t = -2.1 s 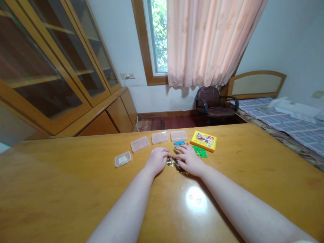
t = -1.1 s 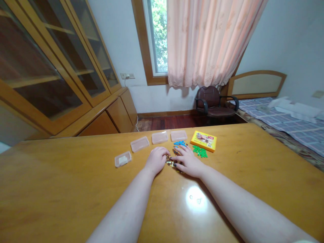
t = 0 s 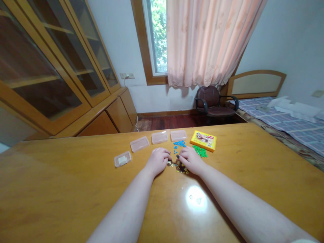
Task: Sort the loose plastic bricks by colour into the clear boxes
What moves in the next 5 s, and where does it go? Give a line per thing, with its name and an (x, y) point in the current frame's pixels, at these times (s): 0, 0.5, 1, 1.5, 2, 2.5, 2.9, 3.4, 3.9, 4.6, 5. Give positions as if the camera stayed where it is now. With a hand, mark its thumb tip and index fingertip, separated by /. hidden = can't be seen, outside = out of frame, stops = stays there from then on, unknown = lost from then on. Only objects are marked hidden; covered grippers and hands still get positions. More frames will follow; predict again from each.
pile of mixed brown, cream and yellow bricks: (179, 166) (179, 166) (179, 166) (183, 166) (182, 168) (177, 167) (177, 167) (179, 167) (178, 170) (157, 170) (162, 166)
left hand: (167, 158)/(173, 161) (169, 161)/(173, 166) (167, 158)/(173, 159) (180, 167)/(183, 155) (175, 165)/(182, 155) (169, 157)/(172, 149) (173, 156)/(174, 148) (175, 156)/(176, 146) (174, 162)/(176, 151) (149, 152)/(152, 150) (153, 159)/(160, 153)
right hand: (177, 156)/(180, 163) (176, 161)/(179, 167) (179, 154)/(176, 153) (191, 144)/(187, 149) (184, 149)/(182, 154) (175, 158)/(173, 151) (177, 154)/(180, 146) (179, 150)/(179, 143) (178, 163)/(178, 153) (156, 165)/(152, 157) (165, 149)/(162, 152)

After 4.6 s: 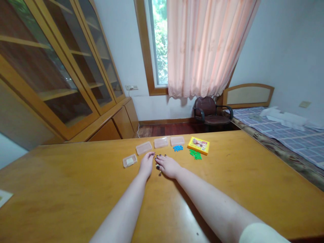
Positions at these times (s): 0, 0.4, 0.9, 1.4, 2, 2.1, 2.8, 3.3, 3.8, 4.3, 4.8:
left hand: (152, 155)/(154, 153) (155, 160)/(162, 155) (156, 162)/(162, 163) (152, 159)/(157, 158) (152, 161)/(156, 163) (152, 163)/(155, 167) (153, 162)/(160, 158) (155, 161)/(160, 156) (154, 161)/(158, 162) (157, 162)/(162, 160) (157, 160)/(162, 159)
right hand: (158, 166)/(155, 159) (166, 152)/(163, 155) (166, 153)/(165, 159) (165, 154)/(166, 160) (166, 152)/(165, 158) (167, 152)/(165, 158) (165, 155)/(164, 157) (165, 159)/(162, 160) stops

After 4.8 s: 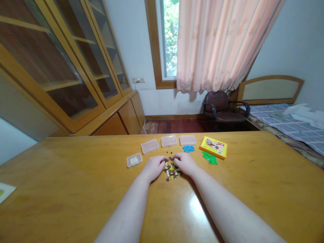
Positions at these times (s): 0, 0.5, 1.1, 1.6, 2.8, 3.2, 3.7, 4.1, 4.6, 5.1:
left hand: (164, 161)/(169, 160) (165, 161)/(168, 165) (166, 162)/(169, 162) (166, 162)/(170, 161) (169, 167)/(174, 164) (169, 165)/(171, 166) (165, 160)/(167, 160) stops
right hand: (175, 159)/(171, 160) (176, 155)/(173, 162) (175, 154)/(174, 162) (175, 156)/(173, 162) (177, 155)/(178, 162) (177, 155)/(178, 163) (178, 155)/(178, 162) (177, 155)/(176, 161) (175, 158)/(175, 162) unknown

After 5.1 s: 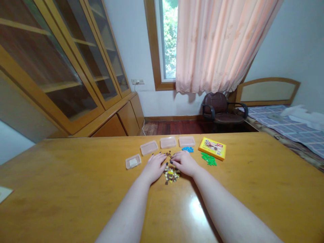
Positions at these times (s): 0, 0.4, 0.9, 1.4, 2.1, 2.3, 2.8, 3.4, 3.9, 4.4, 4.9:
left hand: (166, 163)/(168, 156) (167, 162)/(168, 154) (167, 162)/(168, 153) (168, 168)/(177, 166) (168, 170)/(177, 166) (164, 165)/(171, 163) (162, 164)/(167, 167) (162, 163)/(170, 160) (162, 162)/(167, 164) stops

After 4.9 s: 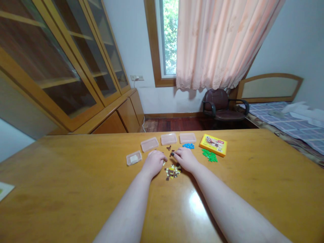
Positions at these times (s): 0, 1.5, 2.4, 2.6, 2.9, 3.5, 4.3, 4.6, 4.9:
left hand: (162, 160)/(168, 162) (170, 168)/(179, 165) (167, 162)/(173, 155) (165, 160)/(171, 153) (166, 161)/(174, 161) (165, 160)/(172, 159) (170, 165)/(173, 162) (160, 158)/(166, 158) (161, 157)/(166, 158)
right hand: (174, 153)/(173, 157) (180, 146)/(177, 152) (179, 149)/(177, 156) (178, 159)/(180, 165) (177, 157)/(180, 164) (176, 158)/(178, 165) (177, 155)/(181, 162) (172, 164)/(171, 168) (169, 166)/(169, 169)

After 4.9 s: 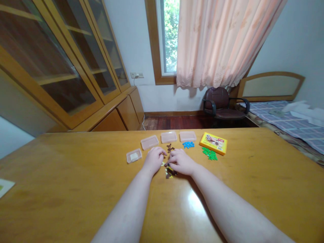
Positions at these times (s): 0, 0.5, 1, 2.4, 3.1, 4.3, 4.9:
left hand: (161, 155)/(166, 156) (169, 163)/(174, 162) (170, 161)/(172, 160) (170, 164)/(172, 164) (179, 174)/(180, 172) (174, 167)/(176, 168) (178, 170)/(182, 169)
right hand: (170, 165)/(169, 167) (175, 150)/(177, 157) (175, 151)/(178, 159) (177, 162)/(174, 162) (179, 159)/(177, 160) (179, 152)/(179, 155) (192, 162)/(194, 161)

